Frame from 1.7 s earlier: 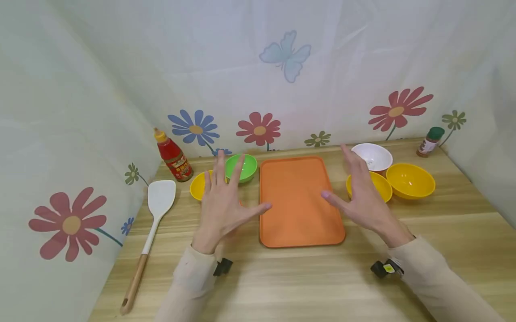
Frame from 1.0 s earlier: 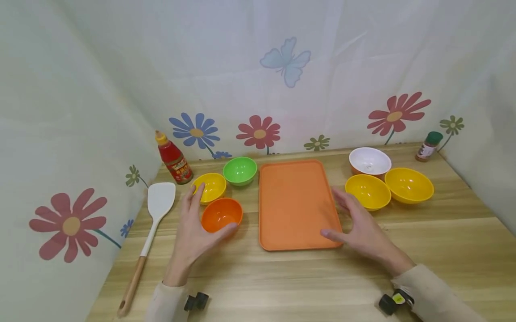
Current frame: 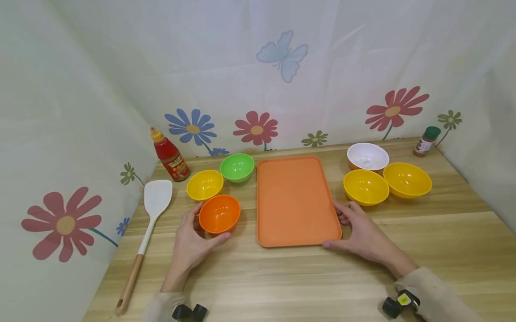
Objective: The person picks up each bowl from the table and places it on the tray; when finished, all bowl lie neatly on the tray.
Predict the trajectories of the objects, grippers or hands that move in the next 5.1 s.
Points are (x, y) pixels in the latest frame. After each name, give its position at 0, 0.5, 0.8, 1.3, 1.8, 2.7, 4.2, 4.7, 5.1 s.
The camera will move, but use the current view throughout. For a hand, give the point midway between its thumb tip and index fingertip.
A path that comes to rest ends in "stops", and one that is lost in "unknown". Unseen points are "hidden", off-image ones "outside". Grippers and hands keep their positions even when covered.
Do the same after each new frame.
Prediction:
orange bowl: (219, 215) (224, 215) (231, 208) (255, 185) (277, 162) (301, 140) (309, 157) stops
left hand: (214, 216) (218, 214) (224, 208) (247, 186) (268, 163) (293, 141) (299, 154) (295, 148) (283, 153)

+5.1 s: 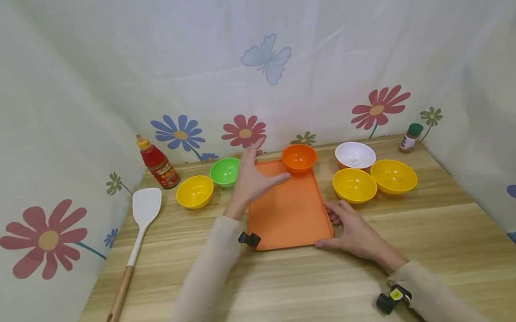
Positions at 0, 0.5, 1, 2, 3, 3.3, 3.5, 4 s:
small yellow bowl: (194, 192) (194, 192) (194, 192) (195, 190) (189, 184) (192, 178) (195, 174) (220, 162)
left hand: (272, 155) (228, 158) (191, 163) (193, 184) (188, 183) (190, 176) (194, 172) (217, 162)

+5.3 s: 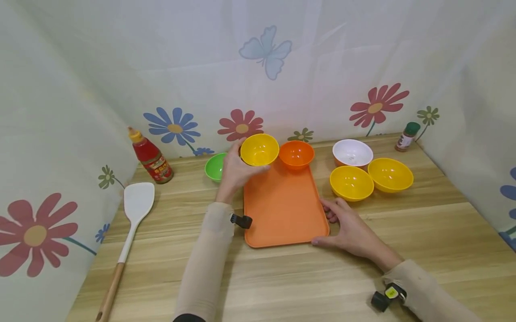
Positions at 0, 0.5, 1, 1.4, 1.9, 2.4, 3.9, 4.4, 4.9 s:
left hand: (253, 151) (254, 156) (254, 158) (254, 159) (255, 152) (245, 139) (210, 159) (212, 166) (212, 166)

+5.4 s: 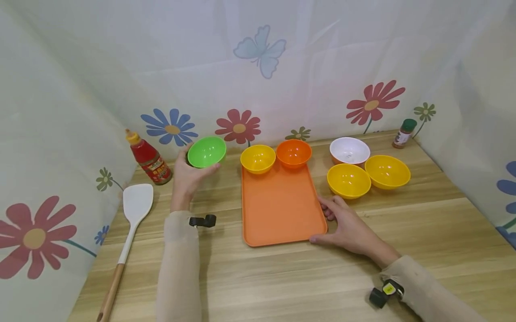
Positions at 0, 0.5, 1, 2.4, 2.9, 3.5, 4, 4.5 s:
green bowl: (206, 152) (215, 147) (226, 151) (256, 186) stops
left hand: (203, 154) (210, 148) (222, 152) (250, 186) (250, 187) (246, 176) (244, 167) (230, 185)

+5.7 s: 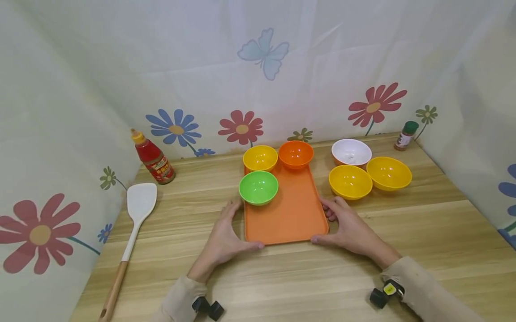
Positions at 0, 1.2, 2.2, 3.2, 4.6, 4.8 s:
large yellow bowl: (389, 174) (389, 174) (389, 174) (389, 174) (379, 156) (366, 153)
right hand: (309, 216) (315, 204) (388, 160) (387, 173) (373, 157) (362, 154)

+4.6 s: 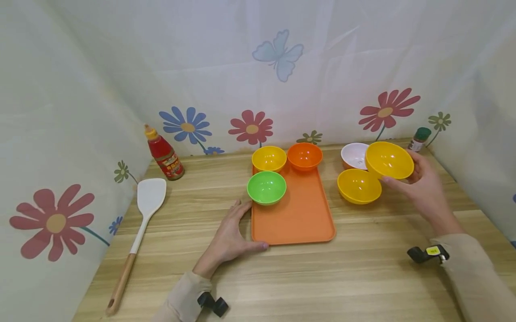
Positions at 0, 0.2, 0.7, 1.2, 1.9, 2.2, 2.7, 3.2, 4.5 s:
large yellow bowl: (389, 161) (376, 157) (337, 160) (316, 169) (309, 179) (308, 183) stops
right hand: (384, 161) (372, 158) (334, 161) (314, 171) (305, 181) (305, 184) (306, 183) (307, 181) (371, 141)

